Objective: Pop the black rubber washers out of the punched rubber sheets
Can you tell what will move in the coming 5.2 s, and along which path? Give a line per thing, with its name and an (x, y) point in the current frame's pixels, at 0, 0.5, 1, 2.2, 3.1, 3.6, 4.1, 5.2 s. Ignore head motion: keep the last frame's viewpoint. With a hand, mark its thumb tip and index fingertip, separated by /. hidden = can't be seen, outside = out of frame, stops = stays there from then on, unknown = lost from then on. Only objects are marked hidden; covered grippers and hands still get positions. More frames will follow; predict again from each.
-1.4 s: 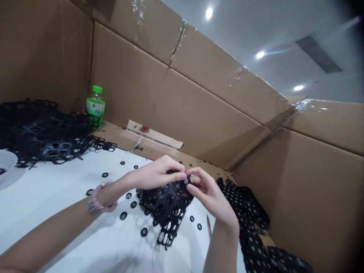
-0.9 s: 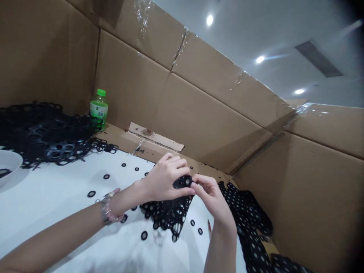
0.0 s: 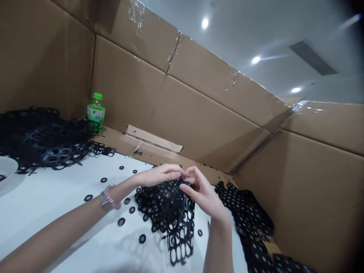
black rubber lattice sheet with open holes: (181, 224) (185, 209) (231, 221) (241, 226) (173, 212) (173, 223) hidden (176, 227)
left hand: (181, 175)/(185, 178) (182, 172)/(174, 172) (173, 153)/(164, 164) (173, 174)/(168, 181) (189, 187)/(182, 183) (180, 192)/(176, 194) (170, 180)/(163, 185) (195, 202)/(185, 204)
right hand: (182, 184)/(185, 178) (186, 182)/(185, 185) (245, 195)/(234, 199) (234, 185)/(236, 168) (186, 191)/(187, 168) (183, 203)/(183, 172) unknown

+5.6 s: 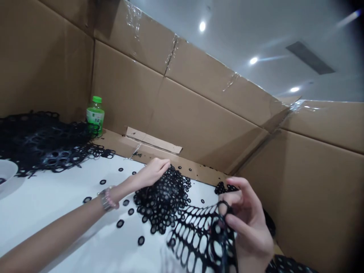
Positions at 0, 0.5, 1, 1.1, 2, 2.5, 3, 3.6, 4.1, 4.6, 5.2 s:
black rubber lattice sheet with open holes: (205, 239) (169, 215) (174, 207) (192, 211) (175, 201) (189, 210) (169, 216) (167, 217) (182, 210) (171, 221) (169, 215)
left hand: (172, 167)/(165, 178) (182, 184)/(170, 187) (176, 176)/(168, 185) (170, 168)/(163, 177) (178, 174)/(173, 176) (178, 169)/(168, 179) (172, 171)/(166, 179) (179, 183)/(173, 196) (169, 183)/(163, 187) (182, 192)/(187, 190) (182, 177)/(182, 178)
right hand: (218, 207)/(218, 177) (185, 207)/(183, 172) (191, 194)/(198, 166) (204, 192)/(210, 164) (182, 192)/(186, 199) (203, 199)/(201, 213) (182, 191)/(177, 205) (177, 191)/(178, 203) (201, 188)/(200, 200) (174, 205)/(181, 204) (183, 186)/(178, 200)

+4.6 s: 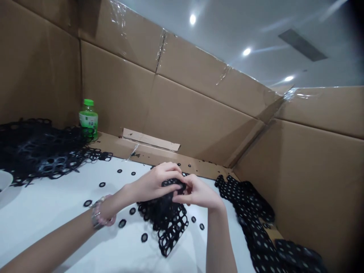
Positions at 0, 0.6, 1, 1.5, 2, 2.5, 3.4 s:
black rubber lattice sheet with open holes: (171, 216) (167, 210) (175, 210) (175, 212) (175, 213) (167, 213) (229, 196)
left hand: (179, 188)/(185, 185) (179, 173)/(179, 174) (180, 175)/(176, 178) (177, 172)/(174, 176) (175, 176)/(178, 175) (172, 165)/(166, 178) (169, 175)/(168, 177)
right hand: (172, 201)/(180, 199) (180, 182)/(176, 195) (182, 173)/(182, 183) (178, 179)/(179, 185) (176, 182)/(178, 189) (169, 187)/(174, 194) (260, 182)/(263, 179)

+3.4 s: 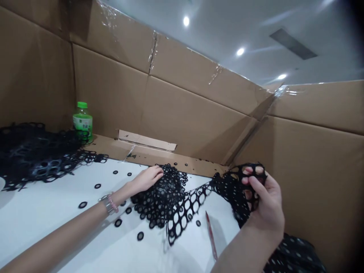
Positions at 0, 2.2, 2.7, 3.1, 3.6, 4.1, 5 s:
black rubber sheet filled with washers: hidden hidden hidden (256, 201) (288, 175) (265, 187) (144, 272)
left hand: (163, 173)/(164, 176) (143, 173)/(148, 173) (144, 186)/(148, 175) (140, 176)/(143, 170) (139, 172)/(139, 169) (142, 182)/(142, 175) (149, 224)/(149, 217)
right hand: (247, 175)/(250, 172) (283, 225)/(281, 224) (254, 228)/(250, 220) (271, 208)/(270, 208) (317, 137)/(313, 132) (292, 137)/(300, 118) (213, 236)/(212, 234)

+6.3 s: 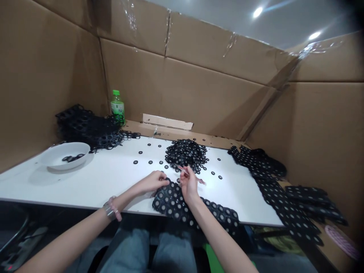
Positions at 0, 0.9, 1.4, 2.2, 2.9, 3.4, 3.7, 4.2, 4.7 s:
pink pen-like pointed tool: (193, 177) (192, 179) (203, 180) (198, 183) (208, 185) (205, 185) (203, 183) (211, 187) (203, 188)
left hand: (172, 182)/(162, 185) (169, 181)/(161, 187) (169, 180)/(167, 184) (173, 182)/(171, 187) (180, 186)/(175, 189) (180, 186)/(177, 189) (180, 185)/(180, 189) (186, 190)/(182, 193) (185, 190)/(183, 190)
right hand: (188, 165)/(186, 171) (175, 179)/(180, 183) (190, 168)/(190, 172) (178, 181)/(184, 185) (188, 179)/(194, 185) (184, 183)/(190, 188) (185, 183)/(190, 188) (191, 186)/(197, 189) (188, 188)/(194, 192)

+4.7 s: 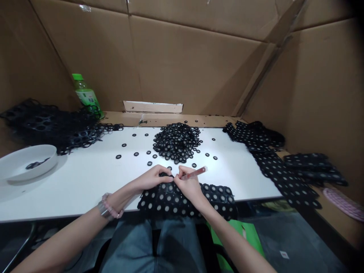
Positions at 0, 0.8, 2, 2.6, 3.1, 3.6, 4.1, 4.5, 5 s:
black rubber sheet filled with washers: (185, 199) (185, 198) (185, 197) (182, 195) (177, 192) stops
pink pen-like pointed tool: (194, 174) (208, 171) (213, 171) (216, 168) (207, 165) (207, 165) (202, 166) (212, 164) (208, 165)
left hand: (174, 179)/(173, 179) (181, 179)/(178, 183) (188, 179)/(182, 184) (183, 175)/(180, 181) (177, 175)/(175, 179) (182, 174)/(177, 179) stops
right hand: (179, 176)/(184, 180) (188, 174)/(193, 177) (195, 175)/(200, 178) (193, 167)/(200, 171) (186, 167)/(193, 171) (187, 167)/(192, 171) (184, 170)/(190, 173) (191, 166)/(198, 169) (188, 170)/(194, 172)

